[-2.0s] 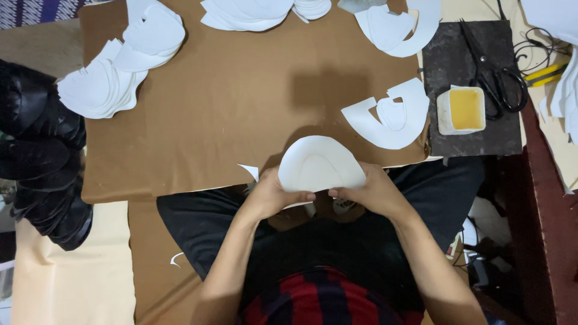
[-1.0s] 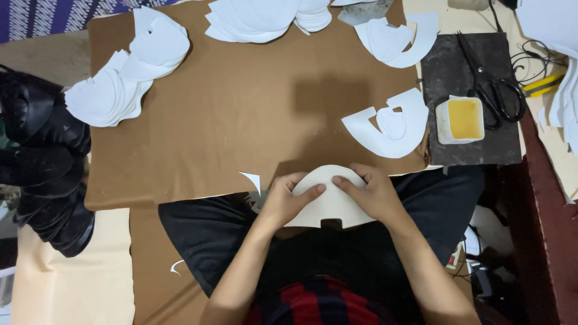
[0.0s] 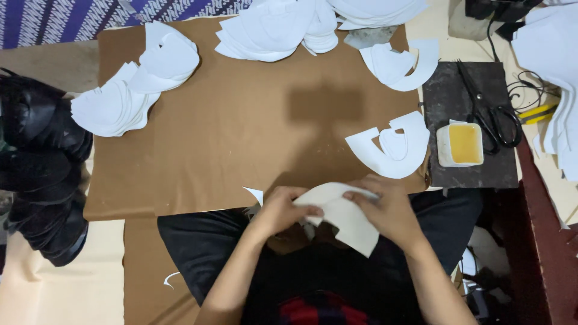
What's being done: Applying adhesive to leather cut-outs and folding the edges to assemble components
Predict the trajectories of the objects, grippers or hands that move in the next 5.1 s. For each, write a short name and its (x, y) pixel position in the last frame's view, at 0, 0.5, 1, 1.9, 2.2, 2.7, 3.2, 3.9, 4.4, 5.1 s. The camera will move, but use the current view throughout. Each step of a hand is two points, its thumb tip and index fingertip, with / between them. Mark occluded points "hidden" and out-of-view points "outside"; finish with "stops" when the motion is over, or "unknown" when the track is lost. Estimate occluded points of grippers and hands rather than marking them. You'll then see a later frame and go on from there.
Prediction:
white assembled shoe vamp with notch: (341, 210) (338, 203) (333, 198) (269, 15) stops
small white shield-shaped insert: (392, 65) (392, 65) (392, 65) (390, 62) (390, 61) (376, 58) (308, 129) (311, 138) (310, 147) (310, 147)
white U-shaped cut-out: (413, 82) (413, 82) (413, 82) (413, 82) (413, 82) (413, 82) (413, 82) (394, 46) (383, 87) (311, 183)
left hand: (322, 212)/(315, 205) (322, 198)/(312, 199) (311, 174)/(310, 179) (264, 152)/(262, 154) (263, 152)/(262, 154) (277, 143)/(275, 136) (310, 121)/(295, 115) (289, 141)/(294, 121) (290, 140)/(297, 128) (293, 160)/(292, 152)
right hand: (343, 193)/(340, 186) (346, 193)/(358, 210) (346, 203)/(346, 206) (360, 72)/(392, 47) (376, 77)/(403, 49) (372, 76)/(388, 46) (356, 96)/(374, 76) (409, 44)/(402, 34) (378, 95)/(374, 80) (319, 168)/(333, 144)

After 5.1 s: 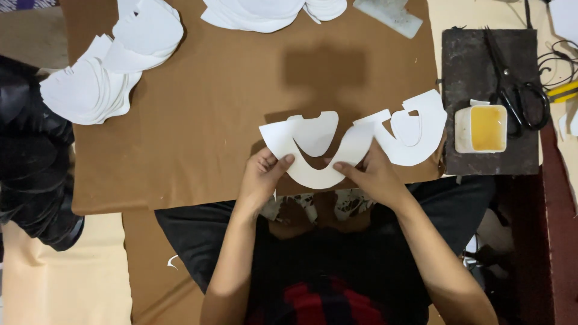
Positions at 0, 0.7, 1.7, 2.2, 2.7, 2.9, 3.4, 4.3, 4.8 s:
white U-shaped cut-out: (317, 178) (317, 172) (315, 155) (315, 154) (316, 154) (313, 150) (302, 150) (294, 148) (292, 150)
left hand: (297, 154)/(295, 143) (310, 167)/(300, 154) (305, 149)/(288, 151) (304, 148)/(288, 151) (301, 152)/(280, 129) (330, 179)/(325, 160) (346, 190)/(325, 159) (340, 161)/(326, 140) (335, 159)/(332, 143)
right hand: (327, 165)/(342, 134) (328, 162)/(333, 145) (330, 148)/(336, 137) (332, 149)/(338, 142) (331, 149)/(341, 146) (331, 149)/(340, 146) (339, 153)/(338, 147) (341, 136)/(338, 111) (332, 114)/(335, 107)

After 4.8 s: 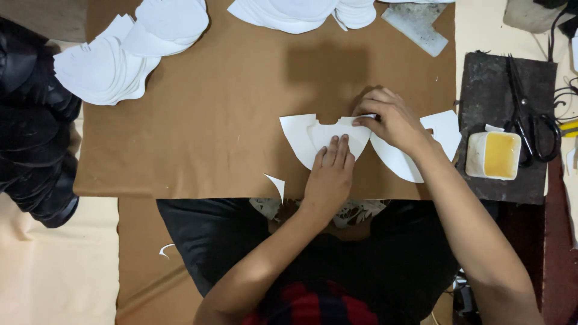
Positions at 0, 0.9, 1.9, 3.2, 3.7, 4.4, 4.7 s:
small white shield-shaped insert: (329, 135) (329, 135) (313, 148) (330, 153) (328, 157) (333, 154) (326, 152)
white U-shaped cut-out: (312, 155) (311, 154) (295, 138) (320, 129) (324, 126) stops
left hand: (349, 168)/(348, 152) (350, 168)/(349, 154) (312, 177)/(313, 158) (346, 181)/(335, 148) (312, 160)/(330, 134) (330, 156)/(334, 135) (331, 169)/(345, 154)
right hand: (352, 123)/(356, 116) (339, 122)/(353, 110) (327, 169)/(335, 163) (349, 129)/(357, 115) (347, 150)/(355, 145) (362, 157)/(366, 153) (358, 159)/(362, 157)

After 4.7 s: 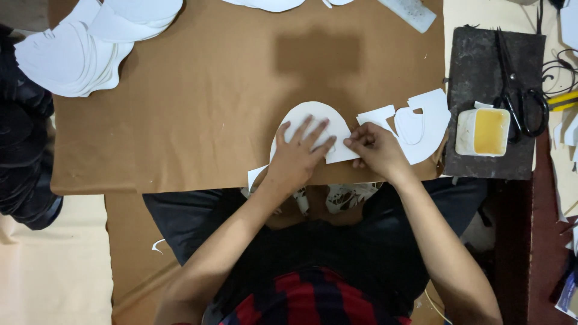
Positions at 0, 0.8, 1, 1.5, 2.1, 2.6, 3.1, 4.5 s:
small white shield-shaped insert: (315, 137) (315, 138) (315, 138) (322, 141) (314, 136) (319, 137) (317, 142) (328, 187)
white U-shaped cut-out: (313, 112) (314, 114) (314, 114) (319, 115) (316, 111) (319, 114) (318, 120) (329, 163)
left hand: (321, 154)/(334, 139) (320, 153)/(333, 147) (321, 150)/(333, 146) (317, 151)/(330, 131) (310, 144)/(308, 118) (318, 147)/(312, 118) (314, 175)/(300, 145) (314, 195)/(311, 182)
right hand: (348, 143)/(352, 141) (346, 164)/(344, 160) (343, 167)/(341, 161) (325, 191)/(324, 163) (308, 159)/(317, 118) (314, 176)/(328, 132) (321, 194)/(339, 152) (346, 182)/(346, 180)

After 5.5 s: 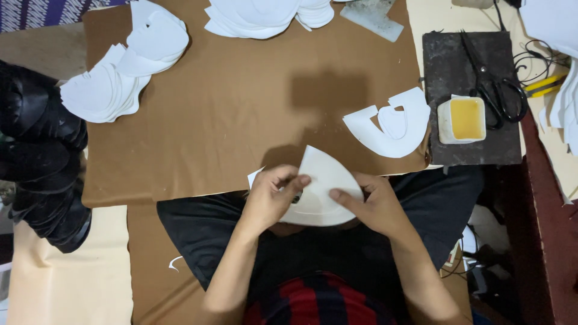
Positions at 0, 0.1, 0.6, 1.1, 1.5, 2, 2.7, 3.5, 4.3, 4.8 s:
small white shield-shaped insert: (316, 192) (325, 199) (327, 195) (327, 189) (322, 169) (324, 159) (325, 149) outside outside outside
white U-shaped cut-out: (330, 187) (332, 195) (332, 213) (326, 211) (322, 189) (323, 178) (324, 166) outside (266, 12) (266, 12)
left hand: (310, 180)/(306, 184) (322, 190)/(314, 191) (311, 186)/(307, 177) (301, 165)/(302, 162) (307, 166)/(302, 164) (315, 167)/(308, 161) (321, 163)/(317, 164) outside (312, 119)/(312, 113) (372, 132)/(351, 110)
right hand: (332, 192)/(335, 191) (328, 196)/(329, 190) (355, 176)/(357, 183) (340, 160)/(348, 164) (338, 161)/(346, 163) (331, 172)/(338, 171) (330, 171)/(342, 149) (328, 141)/(331, 137) (327, 141)/(332, 143) (442, 146)/(467, 131)

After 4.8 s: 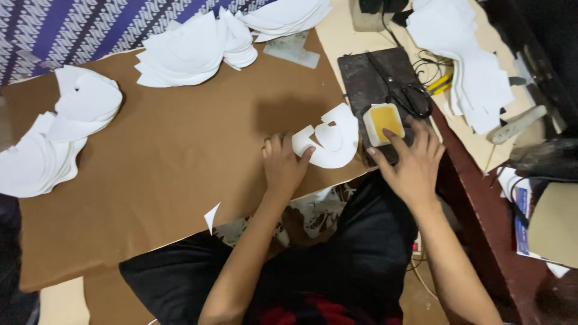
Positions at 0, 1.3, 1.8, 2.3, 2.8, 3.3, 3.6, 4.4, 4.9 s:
white U-shaped cut-out with notches: (332, 159) (292, 187) (321, 218) (338, 221) (339, 225) (346, 230) (331, 222) (325, 214) (327, 220)
left hand: (314, 150)/(291, 134) (277, 180)/(278, 173) (301, 198)/(298, 194) (322, 208)/(324, 202) (324, 211)/(327, 204) (324, 208)/(328, 202) (321, 204)/(326, 196) (315, 206)/(322, 199) (315, 202)/(324, 199)
right hand: (370, 151)/(387, 134) (386, 152)/(398, 143) (391, 151)/(405, 150) (367, 232)/(338, 203) (369, 242)/(347, 204) (371, 239)/(338, 208) (371, 231)/(347, 212) (345, 215)/(351, 187) (343, 221)/(330, 207)

